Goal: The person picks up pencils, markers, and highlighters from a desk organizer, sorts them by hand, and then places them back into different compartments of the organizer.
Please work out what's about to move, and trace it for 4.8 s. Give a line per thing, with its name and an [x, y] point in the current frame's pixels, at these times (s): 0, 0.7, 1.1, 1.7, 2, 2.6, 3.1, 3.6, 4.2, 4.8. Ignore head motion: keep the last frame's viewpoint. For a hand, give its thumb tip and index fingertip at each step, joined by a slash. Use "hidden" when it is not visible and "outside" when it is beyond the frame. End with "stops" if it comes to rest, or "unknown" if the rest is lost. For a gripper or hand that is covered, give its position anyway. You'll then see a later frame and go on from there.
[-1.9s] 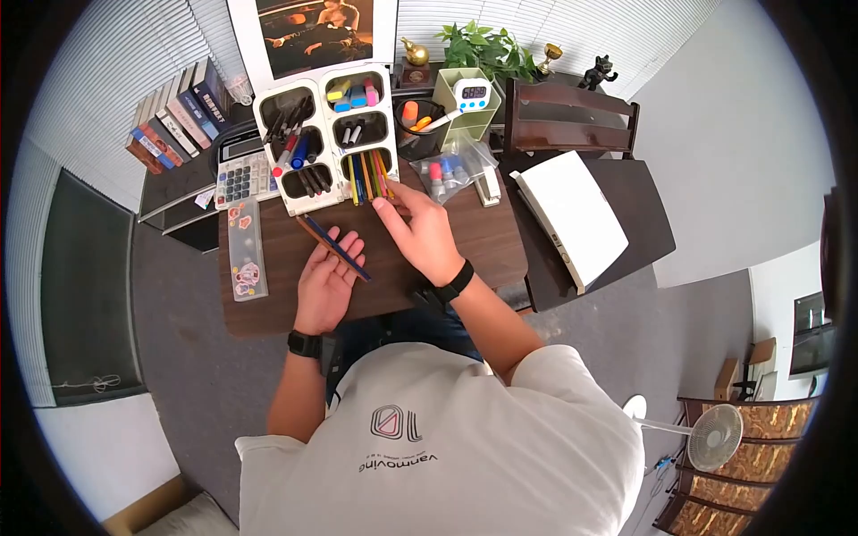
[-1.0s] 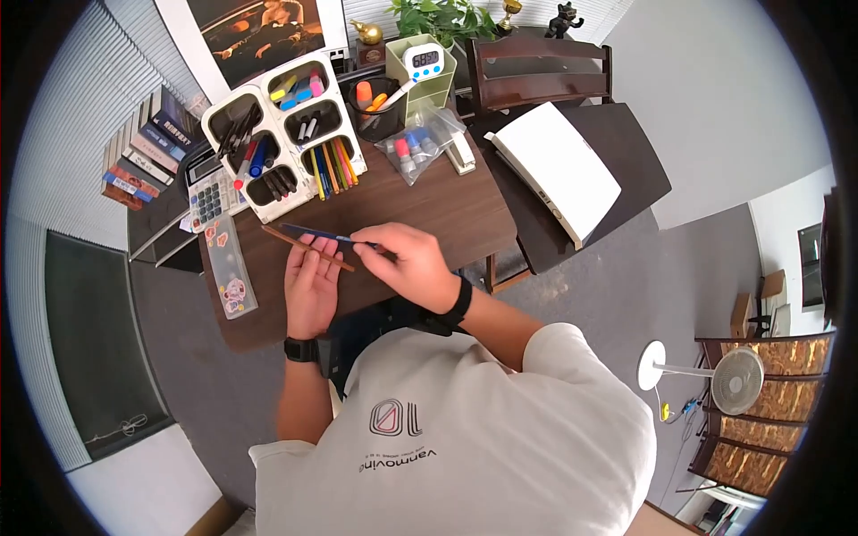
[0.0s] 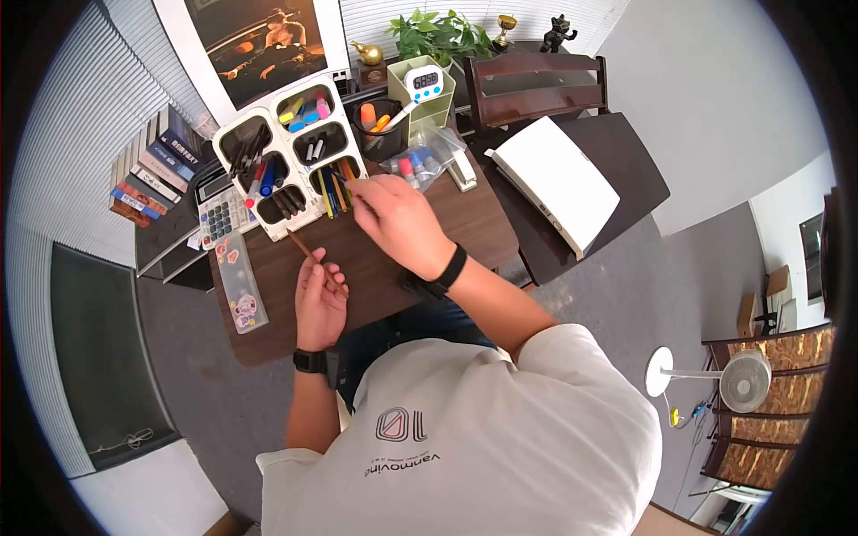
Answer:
brown colored pencil: [314, 260] [299, 262] [324, 271] [323, 194] [321, 194] hidden hidden hidden hidden hidden
bunch of dark pencils: [247, 151] [247, 151] [247, 151] [247, 151] [247, 151] [247, 151] [246, 163] [266, 159] [333, 261] [383, 250]
left hand: [316, 268]/[321, 250] [306, 268]/[314, 256] [310, 268]/[327, 269] [308, 267]/[322, 257] [309, 267]/[322, 257] [306, 271]/[318, 262] [308, 273]/[321, 263] [305, 273]/[322, 263] [351, 254]/[345, 259] [392, 262]/[381, 251]
right hand: [361, 202]/[356, 186] [325, 254]/[321, 233] [357, 296]/[350, 282] [334, 219]/[330, 205] [332, 223]/[328, 207] [268, 205]/[245, 186] [247, 176]/[221, 163] [260, 182]/[246, 164] [375, 294]/[362, 264] [383, 263]/[382, 252]

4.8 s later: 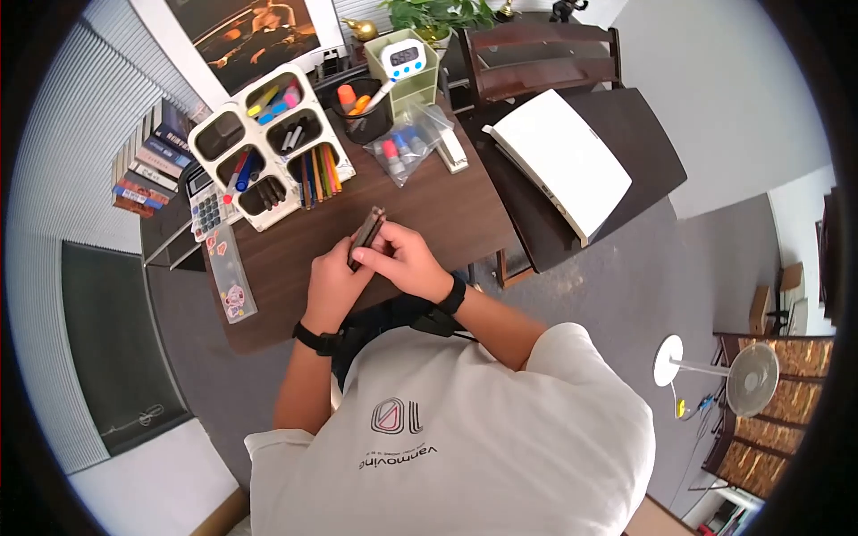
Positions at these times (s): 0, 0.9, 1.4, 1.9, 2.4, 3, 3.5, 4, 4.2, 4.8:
bunch of dark pencils: [365, 239] [306, 249] [275, 274] [276, 277] [275, 284] [273, 282] [273, 282] [269, 286] [270, 291] [265, 273]
dark pencil: hidden hidden [246, 172] [237, 153] [231, 138] hidden hidden hidden hidden hidden
dark pencil: hidden hidden hidden hidden hidden [225, 146] [201, 173] [204, 158] [204, 158] hidden
dark pencil: hidden hidden hidden hidden hidden hidden hidden hidden [287, 264] [199, 169]
left hand: [371, 252]/[360, 241] [321, 249]/[340, 240] [273, 268]/[289, 250] [271, 271]/[286, 263] [273, 273]/[290, 254] [267, 273]/[283, 251] [268, 273]/[284, 251] [261, 276]/[276, 251] [264, 276]/[281, 251] [249, 275]/[273, 256]
right hand: [360, 255]/[360, 243] [348, 274]/[356, 260] [240, 197]/[228, 188] [197, 191]/[196, 177] [294, 285]/[298, 273] [230, 157]/[229, 148] [196, 194]/[188, 177] [288, 297]/[300, 285] [285, 266]/[280, 253] [211, 178]/[205, 167]

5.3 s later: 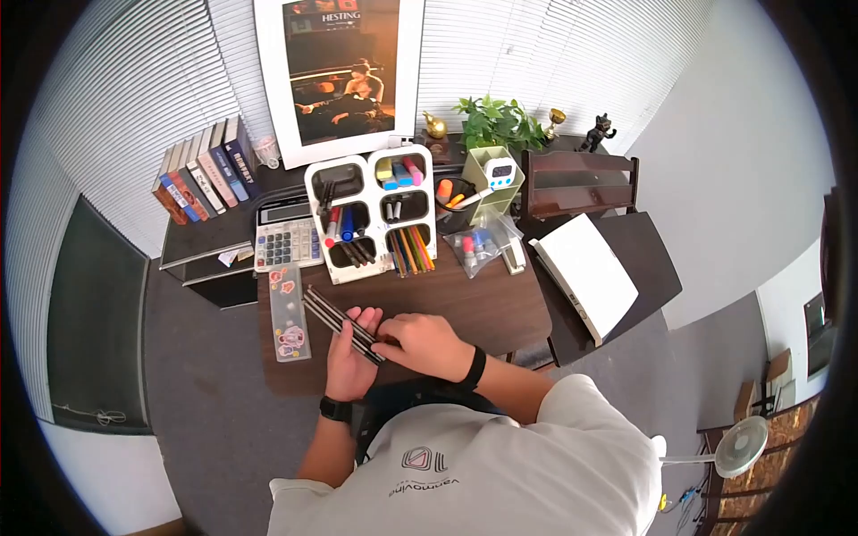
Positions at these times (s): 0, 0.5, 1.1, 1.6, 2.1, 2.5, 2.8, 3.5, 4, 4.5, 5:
dark pencil: hidden [408, 240] [330, 202] hidden hidden hidden hidden hidden hidden hidden hidden
dark pencil: hidden hidden hidden hidden [399, 225] [335, 198] hidden hidden hidden hidden hidden
dark pencil: hidden hidden hidden hidden hidden hidden hidden hidden [419, 270] [341, 196] hidden
right hand: [380, 346]/[387, 339] [420, 254]/[422, 237] [339, 215]/[336, 202] [382, 345]/[388, 337] [420, 240]/[421, 226] [346, 214]/[342, 197] [353, 226]/[348, 210] [388, 335]/[393, 329] [435, 282]/[435, 265] [355, 211]/[352, 195] [383, 340]/[390, 331]

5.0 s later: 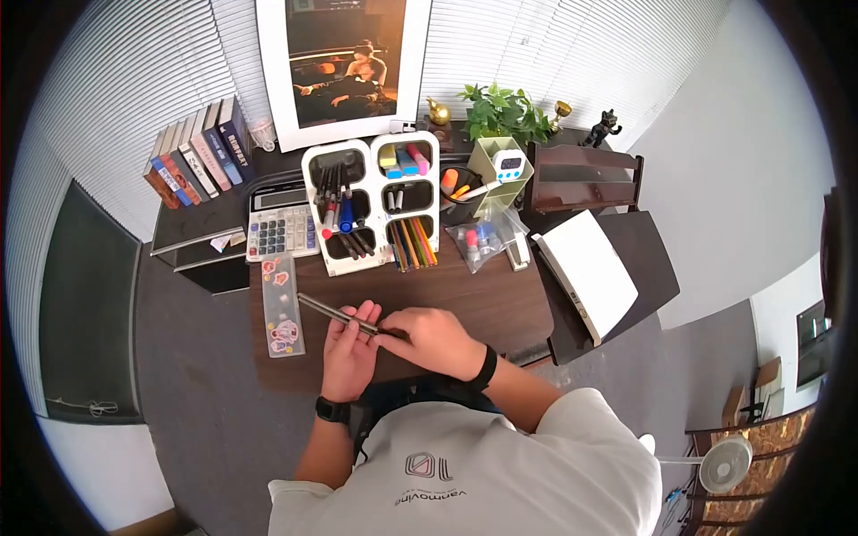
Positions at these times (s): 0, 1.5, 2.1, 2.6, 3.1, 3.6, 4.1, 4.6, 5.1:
dark pencil: hidden [344, 317] [393, 195] hidden hidden hidden hidden hidden hidden
yellow highlighter: [387, 158] [387, 158] [387, 158] [387, 158] [387, 230] [389, 319] [514, 416] stops
pink highlighter: [420, 159] [420, 159] [420, 159] [420, 159] [416, 227] [412, 309] [389, 323] [395, 319] [393, 316]
blue highlighter: [404, 167] [404, 167] [404, 167] [404, 167] [408, 249] [415, 347] [390, 339] [386, 334] [383, 333]
left hand: [350, 323]/[352, 306] [337, 318]/[355, 297] [338, 317]/[363, 301] [343, 319]/[364, 304] [341, 319]/[361, 304] [385, 315]/[416, 297] [405, 323]/[396, 320] [401, 322]/[396, 318] [398, 319]/[390, 312]
right hand: [382, 339]/[389, 330] [386, 348]/[388, 335] [406, 211]/[406, 194] [423, 191]/[422, 161] [405, 179]/[387, 159] [438, 354]/[435, 338] [495, 330]/[505, 332] [557, 344]/[565, 332] [588, 350]/[595, 346]

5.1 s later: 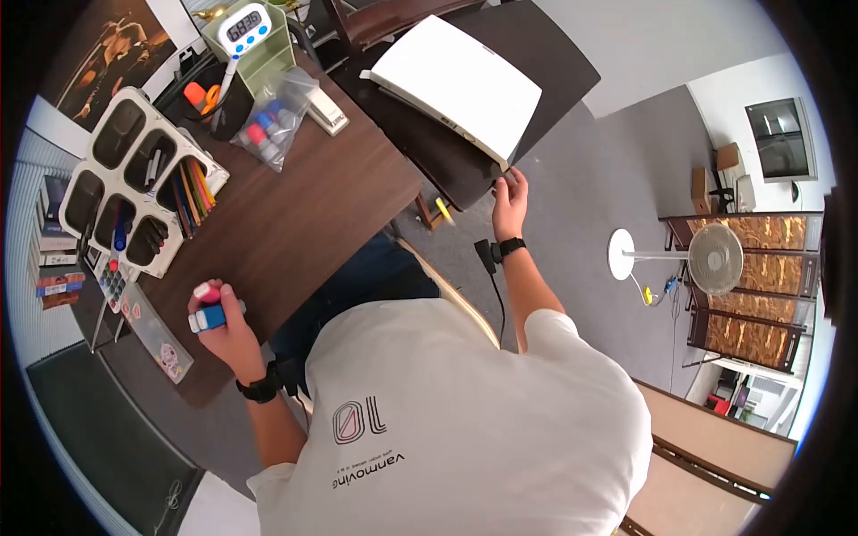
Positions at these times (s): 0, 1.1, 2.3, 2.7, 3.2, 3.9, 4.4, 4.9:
yellow highlighter: [444, 210] [444, 210] [444, 210] [444, 210] [478, 247] hidden hidden [498, 280]
pink highlighter: [208, 293] [223, 284] hidden hidden hidden hidden [270, 231] [243, 257]
blue highlighter: [212, 316] [233, 302] hidden [221, 277] hidden hidden [270, 257] [244, 291]
left hand: [223, 286]/[212, 284] [242, 271]/[226, 259] [218, 284]/[193, 294] [227, 259]/[199, 264] [220, 265]/[192, 267] [236, 264]/[207, 272] [249, 269]/[245, 265] [250, 270]/[239, 264]
right hand: [498, 179]/[507, 169] [461, 271]/[469, 274] [480, 300]/[477, 307] [508, 218]/[497, 219] [459, 269]/[462, 263] [455, 270]/[454, 264] [423, 273]/[420, 266] [502, 289]/[500, 286]

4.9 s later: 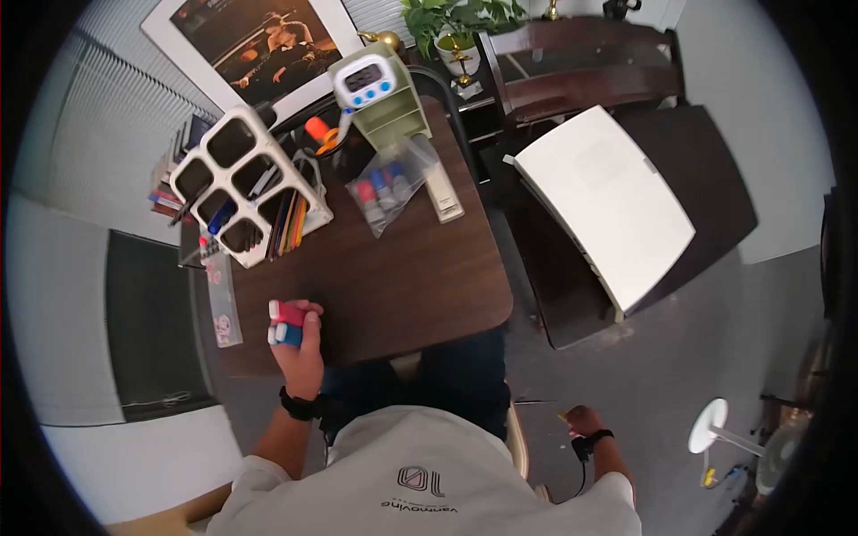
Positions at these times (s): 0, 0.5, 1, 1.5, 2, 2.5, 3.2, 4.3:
yellow highlighter: [564, 419] [481, 441] [652, 454] [506, 358] [281, 279] [190, 184] [198, 182] [198, 182]
pink highlighter: [288, 314] [253, 322] [284, 322] [285, 322] [261, 333] [253, 326] [234, 333] [203, 177]
blue highlighter: [287, 334] [272, 330] [277, 330] [280, 329] [274, 337] [272, 331] [256, 329] [266, 324]
left hand: [312, 314]/[304, 303] [290, 325]/[291, 310] [296, 318]/[300, 299] [298, 318]/[301, 300] [294, 334]/[295, 322] [285, 333]/[289, 318] [254, 315]/[268, 302] [253, 310]/[265, 284]
right hand: [569, 425]/[570, 420] [494, 464]/[495, 438] [644, 461]/[656, 455] [511, 382]/[534, 361] [296, 307]/[303, 276] [210, 186]/[189, 175] [272, 355]/[269, 331] [218, 192]/[205, 168]

